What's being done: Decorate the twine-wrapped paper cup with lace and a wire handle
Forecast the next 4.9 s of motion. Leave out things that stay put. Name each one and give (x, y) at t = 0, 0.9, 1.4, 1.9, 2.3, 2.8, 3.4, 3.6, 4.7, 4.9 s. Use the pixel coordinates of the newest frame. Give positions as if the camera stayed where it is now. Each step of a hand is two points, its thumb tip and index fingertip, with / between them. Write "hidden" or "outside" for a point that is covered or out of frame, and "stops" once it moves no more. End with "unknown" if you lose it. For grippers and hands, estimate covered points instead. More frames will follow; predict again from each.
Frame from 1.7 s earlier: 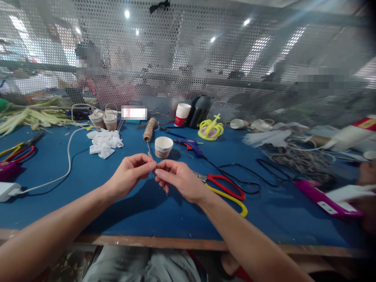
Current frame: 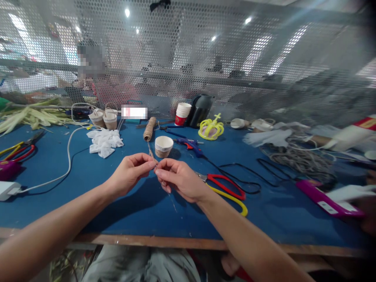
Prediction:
thin wire partly wrapped in twine: (158, 168) (159, 173) (156, 165) (156, 168) (157, 165) (156, 161) (154, 159) (160, 159) (153, 156) (152, 157)
left hand: (157, 162)/(154, 165) (157, 162)/(153, 166) (156, 162)/(152, 167) (156, 162)/(151, 168) (155, 160)/(152, 165) (155, 157)/(153, 163) (157, 154)/(152, 159) (157, 146)/(153, 151) (154, 154)/(148, 155) (153, 152)/(148, 156)
right hand: (155, 171)/(158, 172) (155, 172)/(155, 175) (154, 170)/(154, 174) (155, 170)/(156, 176) (155, 166)/(156, 172) (154, 164)/(156, 173) (152, 161)/(155, 166) (152, 151)/(155, 157) (154, 159)/(152, 162) (149, 159)/(151, 163)

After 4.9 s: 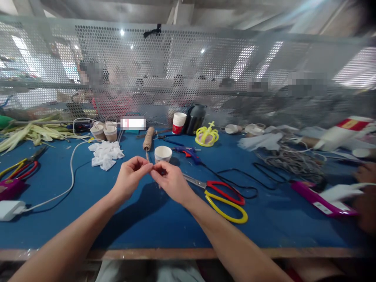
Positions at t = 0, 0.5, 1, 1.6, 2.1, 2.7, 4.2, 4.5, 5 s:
thin wire partly wrapped in twine: (153, 168) (156, 173) (154, 175) (153, 174) (155, 176) (153, 183) (152, 186) stops
left hand: (153, 164)/(148, 168) (153, 165)/(150, 165) (152, 165)/(149, 168) (152, 163)/(148, 167) (152, 165)/(149, 166) (156, 169)/(151, 173) (158, 175)/(152, 179) (157, 175)/(152, 180) (155, 174)/(151, 179)
right hand: (150, 171)/(152, 174) (151, 168)/(153, 170) (151, 170)/(152, 173) (148, 171)/(152, 173) (150, 170)/(153, 171) (153, 164)/(152, 164) (151, 168)/(157, 172) stops

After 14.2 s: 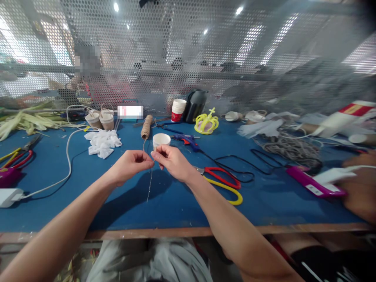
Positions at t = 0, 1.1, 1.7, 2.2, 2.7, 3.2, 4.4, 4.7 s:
right hand: (149, 153)/(158, 159) (150, 151)/(159, 157) (150, 152)/(158, 159) (150, 152)/(155, 158) (151, 150)/(158, 158) (150, 152)/(159, 160) (149, 153)/(150, 150) (154, 148)/(157, 153)

